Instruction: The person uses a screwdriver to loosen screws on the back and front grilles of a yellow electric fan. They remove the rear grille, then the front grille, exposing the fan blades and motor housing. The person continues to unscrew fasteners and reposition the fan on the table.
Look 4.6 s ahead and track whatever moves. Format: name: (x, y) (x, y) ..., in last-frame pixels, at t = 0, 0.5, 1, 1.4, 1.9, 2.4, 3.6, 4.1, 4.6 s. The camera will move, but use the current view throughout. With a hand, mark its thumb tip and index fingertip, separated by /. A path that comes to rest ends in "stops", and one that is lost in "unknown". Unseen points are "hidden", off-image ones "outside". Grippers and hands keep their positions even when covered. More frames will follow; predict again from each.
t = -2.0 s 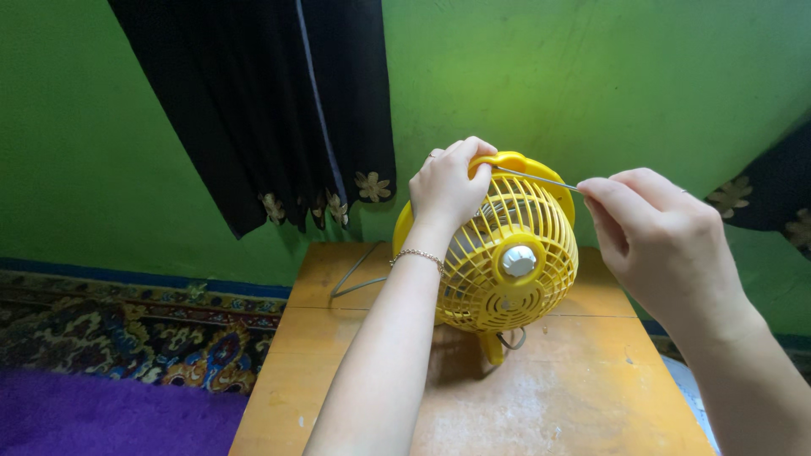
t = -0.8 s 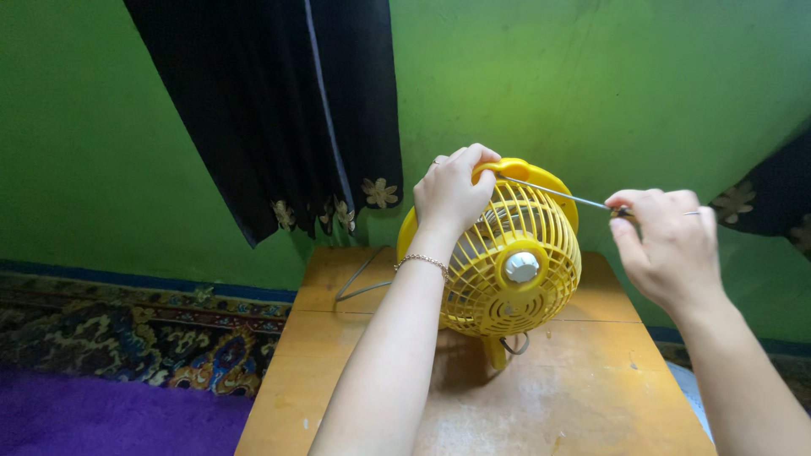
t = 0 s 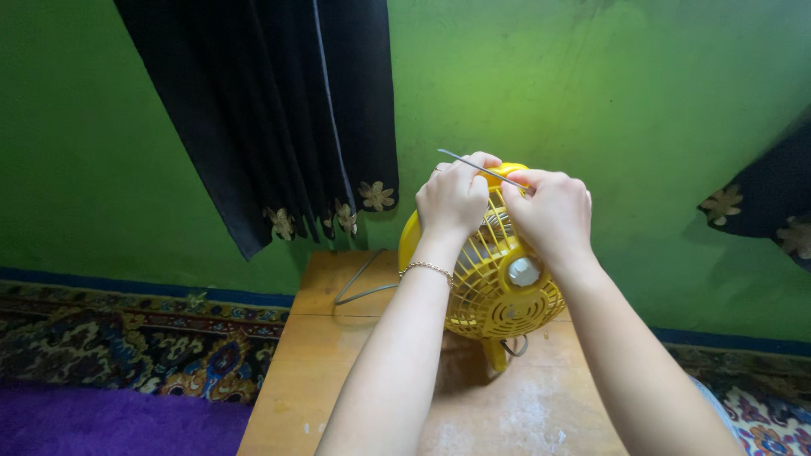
screwdriver with yellow and black handle: (507, 180) (505, 166) (501, 161) (500, 161) (500, 161) (496, 163) (562, 191) stops
right hand: (508, 183)/(512, 175) (508, 172)/(511, 174) (494, 168)/(504, 178) (496, 170)/(505, 177) (493, 169)/(503, 177) (493, 170)/(502, 178) (571, 200)/(587, 203) (565, 193)/(576, 194) (568, 190)/(584, 198)

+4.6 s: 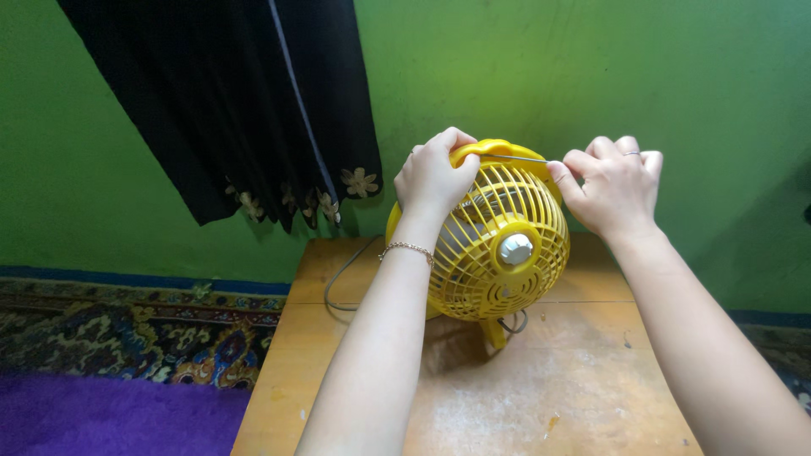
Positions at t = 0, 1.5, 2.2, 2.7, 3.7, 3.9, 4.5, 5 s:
screwdriver with yellow and black handle: (545, 162) (569, 194) (564, 197) (562, 196) (565, 172) (566, 174) (575, 184) (571, 179)
right hand: (554, 166)/(571, 173) (585, 208)/(581, 198) (582, 211)/(579, 207) (568, 205)/(575, 200) (608, 174)/(604, 165) (612, 197)/(584, 186) (597, 180)/(599, 180) (607, 198)/(592, 186)

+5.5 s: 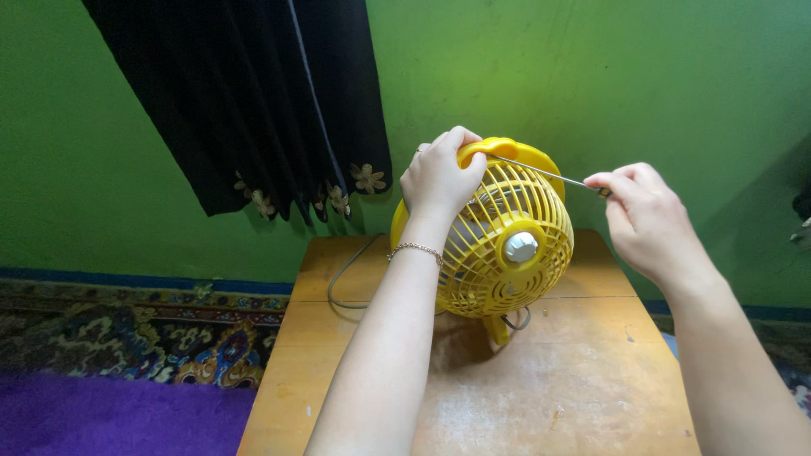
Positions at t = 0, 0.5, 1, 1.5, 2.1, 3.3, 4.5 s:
screwdriver with yellow and black handle: (578, 184) (566, 181) (564, 171) (565, 173) (564, 168) (566, 166) (560, 176)
right hand: (613, 198)/(591, 184) (596, 195)/(573, 182) (599, 183)/(572, 171) (600, 186)/(573, 172) (603, 184)/(576, 167) (586, 177)/(577, 168) (577, 184)/(569, 178)

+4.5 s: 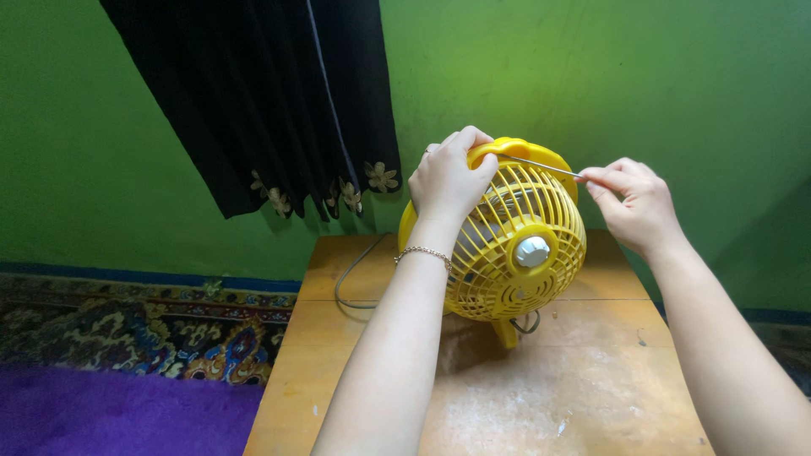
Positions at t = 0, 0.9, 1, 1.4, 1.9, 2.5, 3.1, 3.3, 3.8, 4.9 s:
yellow electric fan: (499, 236) (500, 236) (500, 237) (500, 235) (500, 236) (494, 235) (501, 234) (498, 230) (482, 227) (485, 225)
screwdriver with yellow and black handle: (574, 176) (576, 162) (575, 158) (580, 157) (602, 147) (508, 139) (546, 132) (663, 204) (614, 332) (625, 325)
small metal screw: hidden hidden hidden hidden hidden hidden hidden (620, 217) hidden (594, 323)
left hand: (488, 155)/(486, 149) (488, 157)/(487, 151) (489, 158)/(487, 151) (489, 157)/(487, 152) (482, 160)/(487, 149) (470, 154)/(488, 139) (477, 155)/(494, 138) (476, 155)/(488, 135) (457, 150)/(469, 132) (459, 151)/(470, 134)
right hand: (591, 184)/(584, 177) (595, 173)/(585, 165) (597, 168)/(586, 161) (606, 167)/(595, 159) (615, 163)/(607, 164) (502, 156)/(516, 154) (547, 167)/(548, 166) (627, 226)/(626, 227) (620, 337)/(625, 335) (628, 329)/(631, 324)

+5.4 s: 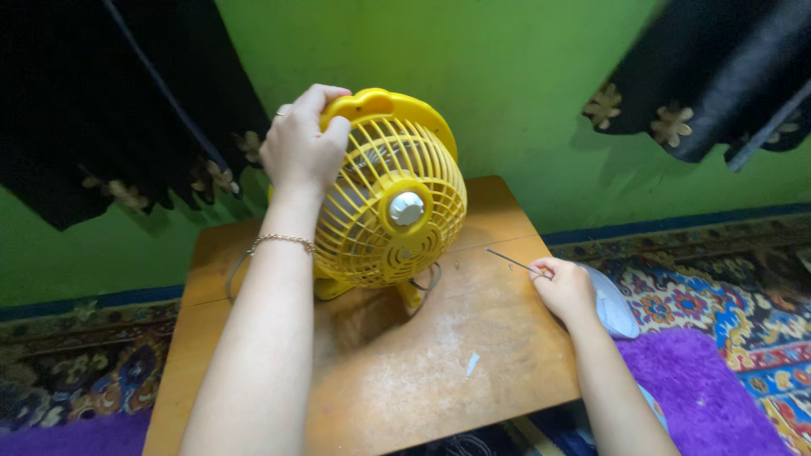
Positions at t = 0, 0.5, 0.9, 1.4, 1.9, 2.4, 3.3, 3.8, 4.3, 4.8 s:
yellow electric fan: (375, 195) (381, 201) (372, 206) (336, 205) (366, 223) (332, 233) (340, 274) (355, 309) (387, 314) (313, 329)
screwdriver with yellow and black handle: (528, 269) (545, 243) (495, 229) (457, 199) (481, 169) (431, 149) (474, 169) (399, 231) (413, 227) (293, 333)
left hand: (334, 117)/(342, 98) (344, 105)/(344, 105) (301, 119)/(307, 115) (206, 157)/(223, 150) (225, 197)/(235, 191) (228, 166)/(232, 160) (233, 278)/(234, 271) (280, 356)/(288, 354) (364, 424)/(360, 426) (262, 389)/(243, 345)
right hand: (533, 272)/(536, 267) (542, 252)/(540, 243) (479, 229)/(474, 211) (434, 211)/(441, 187) (456, 174)/(457, 162) (414, 165)/(418, 150) (454, 195)/(457, 160) (400, 263)/(390, 237) (429, 250)/(422, 230) (338, 330)/(321, 296)

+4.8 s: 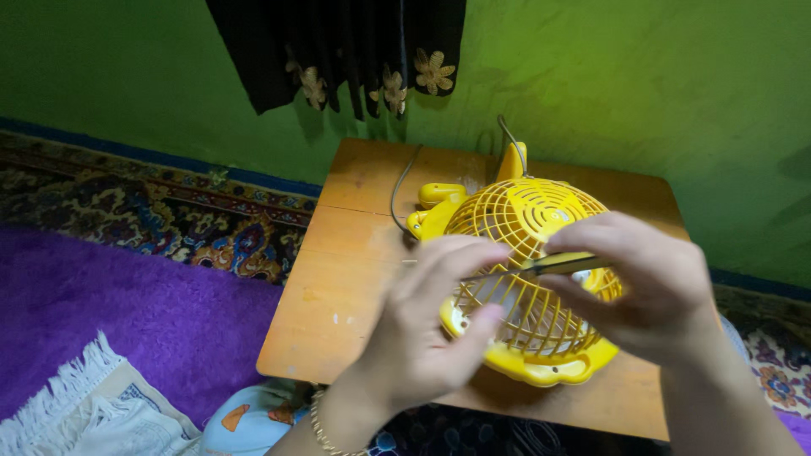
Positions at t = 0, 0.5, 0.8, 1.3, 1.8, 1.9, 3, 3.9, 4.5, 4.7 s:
yellow electric fan: (526, 272) (526, 265) (522, 257) (523, 250) (522, 248) (524, 247) (527, 247) (525, 245) (527, 238) (511, 218)
screwdriver with yellow and black handle: (520, 270) (427, 242) (449, 291) (493, 315) hidden hidden (539, 323) (554, 328) (565, 331) (545, 295)
left hand: (481, 316)/(484, 266) (431, 258)/(464, 238) (425, 282)/(463, 328) (494, 300)/(496, 352) (530, 339)/(531, 344) (521, 333)/(520, 349) (557, 314)/(564, 351) (560, 344)/(590, 351) (562, 339)/(560, 351) (548, 302)/(553, 314)
right hand: (548, 283)/(559, 242) (530, 267)/(537, 221) (569, 281)/(559, 238) (557, 293)/(548, 250) (547, 300)/(537, 258) (547, 298)/(540, 256) (552, 298)/(541, 254) (548, 296)/(537, 254) (531, 295)/(528, 254) (528, 250)/(517, 218)

